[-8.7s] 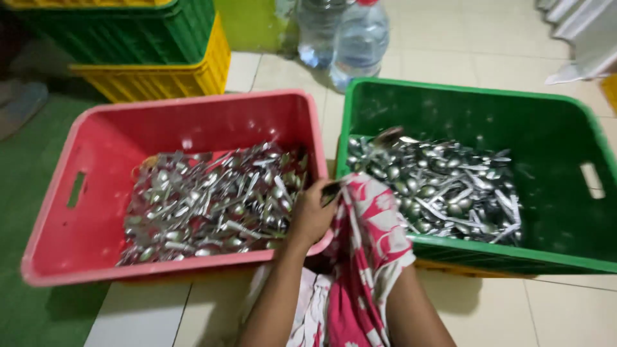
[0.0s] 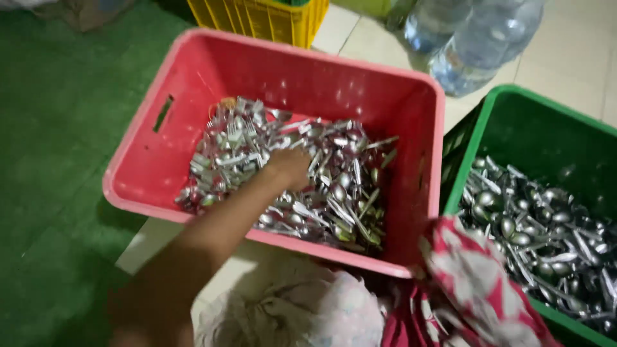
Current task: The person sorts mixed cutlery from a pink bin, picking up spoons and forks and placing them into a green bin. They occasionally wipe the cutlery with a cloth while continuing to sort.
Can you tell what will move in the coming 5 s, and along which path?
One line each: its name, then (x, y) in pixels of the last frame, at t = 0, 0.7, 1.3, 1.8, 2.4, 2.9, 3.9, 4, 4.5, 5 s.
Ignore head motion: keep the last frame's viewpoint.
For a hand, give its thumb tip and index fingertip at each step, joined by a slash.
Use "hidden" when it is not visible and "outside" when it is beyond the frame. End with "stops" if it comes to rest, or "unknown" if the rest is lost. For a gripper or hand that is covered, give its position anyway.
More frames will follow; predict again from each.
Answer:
bunch of steel spoons: hidden hidden (323, 150) (336, 115) (382, 87) (384, 115) (378, 111) (378, 113) (382, 119) (379, 120)
left hand: (303, 182)/(304, 164) (287, 165)/(286, 161) (307, 218)/(299, 206) (301, 112)/(302, 111) (350, 127)/(352, 134) (316, 207)/(321, 199) (351, 146)/(351, 158) (344, 139)/(348, 163) (291, 188)/(301, 181) (296, 170)/(293, 169)

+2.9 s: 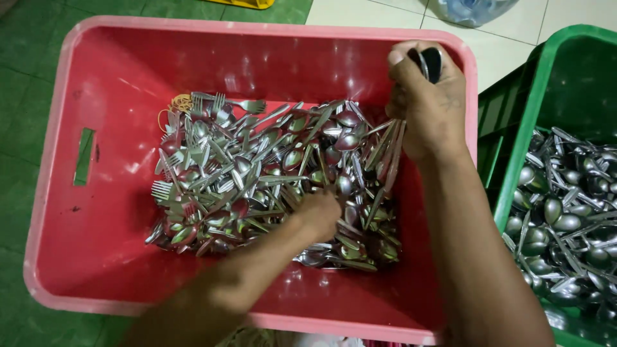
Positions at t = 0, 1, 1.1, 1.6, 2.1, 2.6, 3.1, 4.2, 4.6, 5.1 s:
bunch of steel spoons: (403, 116) (394, 111) (393, 111) (400, 117) (396, 121) (386, 131) (375, 125) (388, 124) (384, 130) (365, 134)
pair of steel spoons: hidden hidden hidden hidden (292, 173) (312, 81) (370, 88) hidden hidden hidden
left hand: (323, 223)/(328, 207) (358, 172)/(360, 183) (346, 162)/(356, 186) (289, 197)/(299, 185) (290, 182)/(287, 177) (292, 87)/(304, 93) (372, 149)/(383, 144) (304, 165)/(291, 160) (304, 146)/(297, 149) (324, 122)/(321, 105)
right hand: (395, 59)/(401, 56) (402, 74)/(403, 56) (405, 71)/(407, 53) (400, 64)/(405, 50) (388, 68)/(388, 56) (371, 73)/(373, 85) (373, 80)/(369, 77) (389, 66)/(397, 59) (361, 83)/(371, 71) (363, 97)/(349, 84)

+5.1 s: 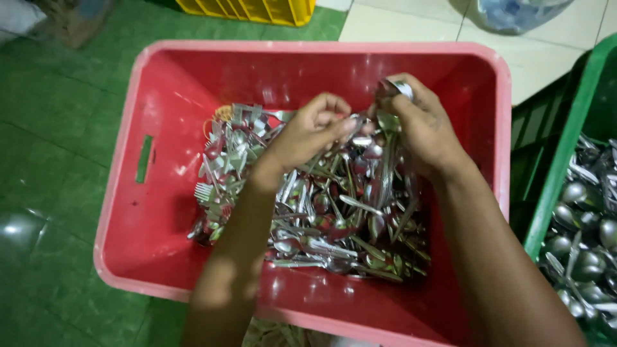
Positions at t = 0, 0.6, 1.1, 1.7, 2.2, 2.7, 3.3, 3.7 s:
bunch of steel spoons: (389, 140) (409, 136) (420, 126) (438, 119) (420, 131) (407, 131) (414, 117) (419, 118)
steel spoon: hidden (338, 135) (391, 96) hidden hidden hidden hidden hidden
steel spoon: hidden hidden hidden hidden (317, 174) (361, 95) (407, 119) hidden
left hand: (349, 128)/(347, 112) (331, 156)/(327, 149) (363, 131)/(366, 127) (334, 154)/(337, 149) (305, 192)/(303, 186) (340, 119)/(340, 117) (376, 133)/(390, 147) (370, 143)/(365, 148)
right hand: (386, 104)/(374, 91) (376, 105)/(385, 97) (416, 74)/(421, 72) (454, 75)/(457, 52) (413, 81)/(420, 74) (399, 82)/(409, 83) (429, 78)/(432, 53) (430, 72)/(434, 68)

